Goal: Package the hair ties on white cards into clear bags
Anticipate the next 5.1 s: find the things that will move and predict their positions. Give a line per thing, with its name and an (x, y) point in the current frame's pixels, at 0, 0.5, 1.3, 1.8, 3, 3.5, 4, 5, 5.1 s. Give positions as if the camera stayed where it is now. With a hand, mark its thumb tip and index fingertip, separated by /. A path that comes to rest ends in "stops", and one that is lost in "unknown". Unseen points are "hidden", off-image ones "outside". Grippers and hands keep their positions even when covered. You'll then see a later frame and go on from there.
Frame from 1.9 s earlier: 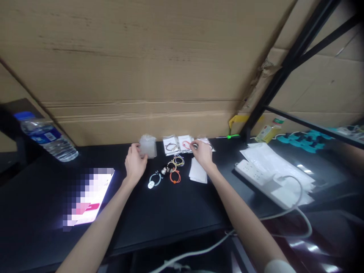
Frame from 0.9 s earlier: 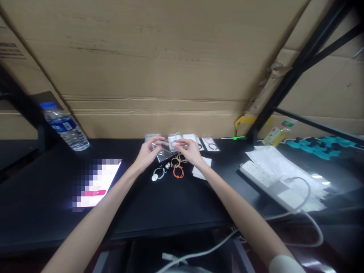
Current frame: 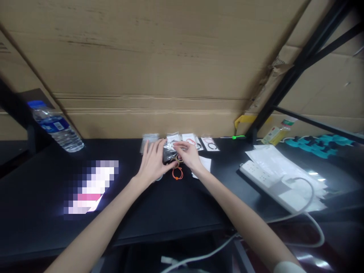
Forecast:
left hand: (173, 159)/(168, 141) (166, 157)/(167, 140) (166, 157)/(166, 141) (164, 157)/(166, 143) (164, 157)/(162, 141) (164, 157)/(163, 142) (167, 161)/(169, 145) (162, 156)/(163, 142) (163, 157)/(164, 142)
right hand: (174, 146)/(173, 145) (171, 146)/(170, 145) (179, 141)/(180, 138) (176, 153)/(173, 149) (175, 148)/(175, 146) (168, 152)/(169, 150) (167, 158)/(164, 154) (203, 165)/(203, 156) (205, 166)/(205, 157)

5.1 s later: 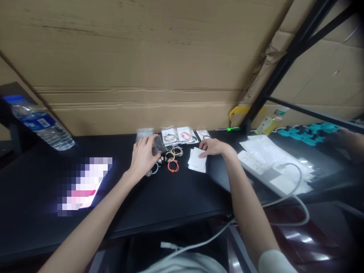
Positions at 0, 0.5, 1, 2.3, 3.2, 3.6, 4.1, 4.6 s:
clear plastic bag: (159, 144) (159, 145) (158, 144) (163, 147) stops
white backing card: (197, 159) (196, 152) (175, 140) (169, 144) (167, 147) (164, 147) stops
left hand: (158, 151)/(158, 136) (158, 151)/(158, 135) (161, 151)/(159, 134) (164, 155)/(163, 138) (167, 156)/(165, 136) (167, 155)/(164, 136) (169, 157)/(168, 137) (171, 157)/(167, 135)
right hand: (200, 158)/(200, 149) (197, 150)/(197, 146) (180, 140)/(179, 133) (173, 142)/(176, 138) (165, 148)/(171, 136) (171, 147)/(173, 135) (168, 150)/(169, 140) (169, 149)/(171, 141)

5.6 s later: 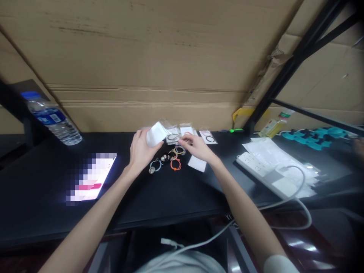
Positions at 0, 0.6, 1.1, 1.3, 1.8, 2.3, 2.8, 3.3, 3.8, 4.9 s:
clear plastic bag: (158, 133) (157, 133) (157, 133) (157, 133) (159, 134) (163, 139) (167, 144) stops
white backing card: (156, 134) (156, 133) (156, 134) (156, 134) (158, 135) (163, 140) (166, 145) stops
black hair tie with charm: (167, 157) (169, 155) (174, 149) (174, 148) (175, 147) (181, 141) (183, 141) (182, 143) (180, 143) (176, 145)
left hand: (161, 142)/(153, 128) (160, 141)/(151, 127) (160, 141)/(152, 128) (161, 141)/(152, 129) (162, 142)/(154, 129) (166, 148)/(160, 133) (168, 153)/(164, 137) (173, 157)/(168, 142) (175, 157)/(169, 145) (174, 155)/(166, 143)
right hand: (179, 142)/(178, 144) (171, 154)/(169, 153) (175, 142)/(173, 145) (176, 139)/(175, 145) (178, 136)/(177, 143) (184, 133)/(182, 139) (185, 134)/(184, 137) (184, 135)/(183, 137) (179, 141)/(179, 136) (177, 153)/(176, 147)

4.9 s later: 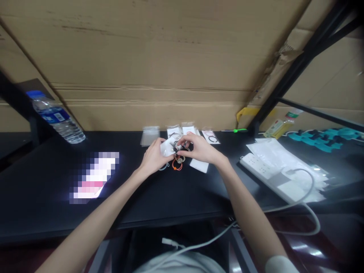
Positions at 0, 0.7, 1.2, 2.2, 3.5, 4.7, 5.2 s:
left hand: (176, 155)/(167, 143) (175, 154)/(168, 143) (175, 154)/(167, 142) (176, 147)/(173, 146) (176, 146)/(176, 146) stops
right hand: (179, 153)/(178, 147) (179, 147)/(174, 145) (179, 145)/(174, 146) (176, 146)/(177, 147) (176, 152)/(177, 146) (183, 142)/(184, 144) (180, 144)/(181, 140)

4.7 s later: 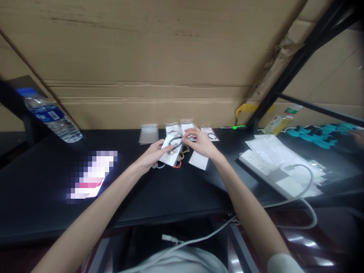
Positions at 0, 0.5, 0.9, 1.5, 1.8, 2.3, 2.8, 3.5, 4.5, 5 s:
left hand: (177, 145)/(175, 144) (177, 144)/(175, 143) (174, 142)/(175, 139) (174, 142)/(176, 140) (175, 143)/(176, 141) (175, 142)/(175, 143) (172, 140)/(174, 140) (173, 140)/(174, 139) (174, 142)/(172, 137) (171, 140)/(171, 136)
right hand: (181, 139)/(183, 141) (179, 141)/(179, 137) (179, 141)/(178, 141) (176, 152)/(172, 143) (177, 149)/(174, 144) (177, 147)/(178, 146) (177, 149)/(177, 149) (177, 152)/(174, 151) (172, 154)/(173, 152) (171, 153)/(172, 147)

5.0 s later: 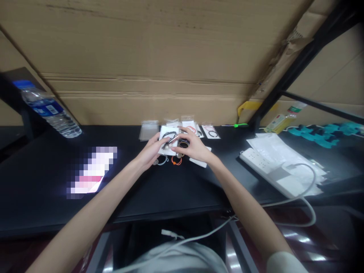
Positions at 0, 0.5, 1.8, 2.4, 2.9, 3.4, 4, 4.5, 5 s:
clear plastic bag: (168, 140) (168, 140) (168, 139) (170, 141) (172, 143) (174, 143) (174, 144) (174, 149) (174, 148)
white backing card: (168, 140) (168, 141) (168, 140) (170, 141) (172, 144) (174, 144) (174, 145) (174, 150) (174, 149)
black hair tie with charm: (169, 140) (170, 141) (169, 142) (171, 143) (171, 145) (172, 143) (174, 146) stops
left hand: (172, 137)/(172, 133) (173, 138)/(173, 132) (173, 137)/(173, 132) (174, 139)/(173, 134) (174, 139)/(176, 135) (174, 140)/(175, 135) (176, 141)/(178, 135) stops
right hand: (172, 150)/(172, 144) (172, 150)/(172, 148) (173, 148)/(173, 146) (179, 135)/(176, 138) (177, 137)/(172, 139) (178, 138)/(181, 128) (180, 135)/(181, 130) (179, 136)/(177, 135) (180, 134)/(184, 125)

